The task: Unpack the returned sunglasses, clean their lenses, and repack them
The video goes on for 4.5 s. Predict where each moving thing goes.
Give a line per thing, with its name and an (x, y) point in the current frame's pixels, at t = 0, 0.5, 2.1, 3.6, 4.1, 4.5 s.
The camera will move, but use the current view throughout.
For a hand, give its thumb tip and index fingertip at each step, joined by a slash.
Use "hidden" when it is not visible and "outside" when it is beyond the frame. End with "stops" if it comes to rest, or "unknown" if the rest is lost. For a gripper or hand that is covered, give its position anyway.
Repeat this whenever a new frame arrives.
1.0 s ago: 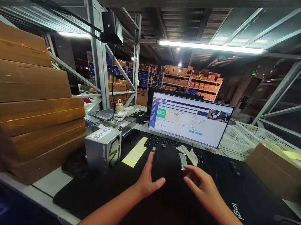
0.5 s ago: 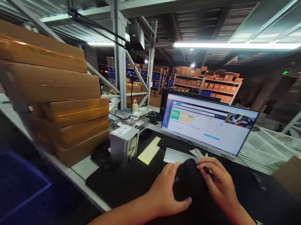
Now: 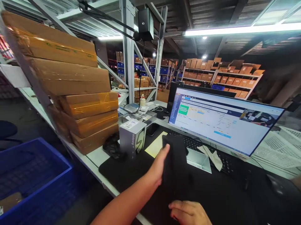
black zippered glasses case: (176, 167) (176, 175) (199, 187) stops
grey drawstring pouch: hidden hidden (238, 172) (187, 172) (178, 172) (177, 172)
left hand: (169, 146)/(176, 148) (161, 162)/(167, 163) (199, 209)/(191, 171) (175, 178)/(182, 179) (166, 177)/(167, 177) (158, 180)/(164, 184)
right hand: (177, 218)/(169, 217) (195, 205)/(183, 193) (257, 159)/(246, 163) (186, 175)/(182, 173) (184, 182)/(185, 177) (188, 171)/(190, 176)

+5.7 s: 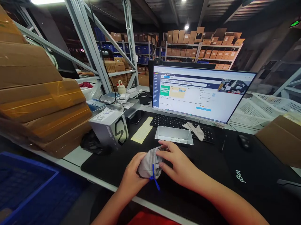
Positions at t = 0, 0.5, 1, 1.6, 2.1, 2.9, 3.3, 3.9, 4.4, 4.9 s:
grey drawstring pouch: (150, 164) (157, 162) (146, 163) (133, 142) stops
mirrored sport sunglasses: hidden hidden hidden (188, 121) (172, 130) (192, 108) (201, 107) (252, 92) (235, 90) (202, 105)
white protective paper strip: hidden hidden hidden hidden hidden (184, 144) (190, 156) (182, 133) (177, 153) (179, 158)
left hand: (149, 170)/(150, 156) (128, 173)/(140, 148) unknown
right hand: (162, 164)/(155, 154) (172, 150)/(167, 151) (169, 155)/(162, 155) (199, 126)/(197, 123) (187, 130)/(185, 127) (208, 117)/(200, 118) (217, 113)/(209, 113) (254, 107)/(245, 107) (247, 109)/(238, 107) (221, 114)/(215, 112)

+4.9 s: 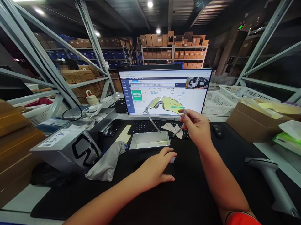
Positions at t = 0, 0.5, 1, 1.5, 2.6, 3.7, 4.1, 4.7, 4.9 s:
mirrored sport sunglasses: (165, 108) (158, 139) (147, 135) (146, 136) (152, 130) (161, 129) (156, 131) (158, 132) (149, 137)
light grey cleaning cloth: (173, 129) (173, 129) (173, 129) (165, 126) (135, 138) (152, 134) (142, 138) (138, 143) (138, 142)
left hand: (172, 181)/(177, 156) (149, 148)/(145, 119) (136, 137)/(145, 125) (136, 140)/(146, 128) (149, 139)/(149, 126) (152, 143)/(155, 127) (151, 141)/(153, 125) (152, 142)/(157, 128) (144, 143)/(157, 132)
right hand: (182, 114)/(178, 111) (175, 130)/(169, 130) (177, 124)/(178, 125) (170, 130)/(176, 133) (147, 140)/(153, 143) (158, 134)/(172, 140) (153, 141)/(165, 149) (154, 140)/(168, 146) (162, 130)/(177, 134)

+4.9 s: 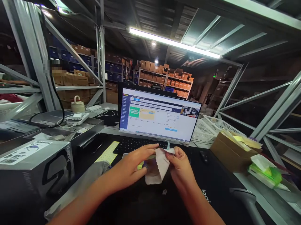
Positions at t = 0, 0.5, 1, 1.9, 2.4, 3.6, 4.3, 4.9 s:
mirrored sport sunglasses: (150, 159) (144, 167) (150, 176) (148, 174) (153, 170) (152, 168) (152, 170) (150, 171)
light grey cleaning cloth: (158, 166) (182, 157) (163, 175) (150, 180) (151, 189) (152, 184) (162, 179) (149, 189)
left hand: (143, 166)/(159, 154) (133, 166)/(148, 153) (145, 174)/(154, 161) (151, 169)/(156, 165) (152, 171)/(158, 169) (150, 167)/(158, 166) (146, 166)/(153, 162) (149, 168)/(155, 166)
right hand: (166, 154)/(177, 159) (187, 160)/(198, 169) (165, 179)/(174, 183) (151, 176)/(161, 183) (158, 179)/(170, 187) (162, 179)/(173, 181) (168, 175)/(177, 181) (160, 180)/(170, 185)

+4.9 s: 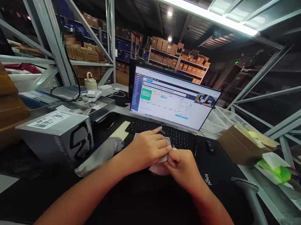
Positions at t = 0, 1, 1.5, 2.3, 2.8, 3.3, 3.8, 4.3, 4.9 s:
mirrored sport sunglasses: (164, 152) (162, 154) (179, 128) (174, 140) (180, 140) (174, 139) (172, 138) (170, 137) (167, 140)
light grey cleaning cloth: (161, 167) (172, 167) (178, 144) (182, 142) (188, 144) (173, 151) (165, 155) (166, 154) (192, 144)
left hand: (162, 149)/(168, 148) (159, 148)/(166, 145) (156, 146)/(166, 130) (165, 151)/(173, 146) (170, 152)/(176, 149) (169, 152)/(171, 143) unknown
right hand: (172, 161)/(182, 167) (177, 164)/(190, 167) (187, 145)/(198, 155) (186, 138)/(193, 147) (196, 135)/(199, 146) (180, 147)/(191, 159) (169, 154)/(180, 169) (169, 149)/(178, 166) (196, 144)/(210, 148)

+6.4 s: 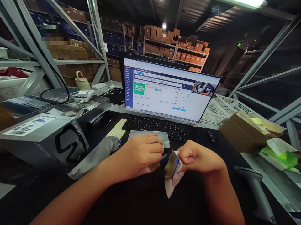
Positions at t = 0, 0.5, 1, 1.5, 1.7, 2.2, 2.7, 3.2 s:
mirrored sport sunglasses: (165, 164) (168, 164) (167, 165) (167, 159) (165, 150) (161, 138) (157, 129) (164, 134)
light grey cleaning cloth: (174, 173) (184, 170) (178, 171) (182, 168) (184, 156) (208, 128) (167, 140) (160, 147)
left hand: (159, 159)/(159, 164) (163, 163)/(161, 159) (165, 171)/(161, 160) (164, 164)/(162, 158) (163, 159)/(160, 152) (156, 145)/(154, 138) (153, 134)/(152, 134) (153, 144)/(154, 146)
right hand: (176, 171)/(193, 160) (186, 169)/(203, 159) (189, 168)/(201, 157) (182, 171)/(200, 158) (189, 151)/(204, 144) (220, 121)/(228, 136) (180, 126)/(182, 141) (161, 142)/(173, 156)

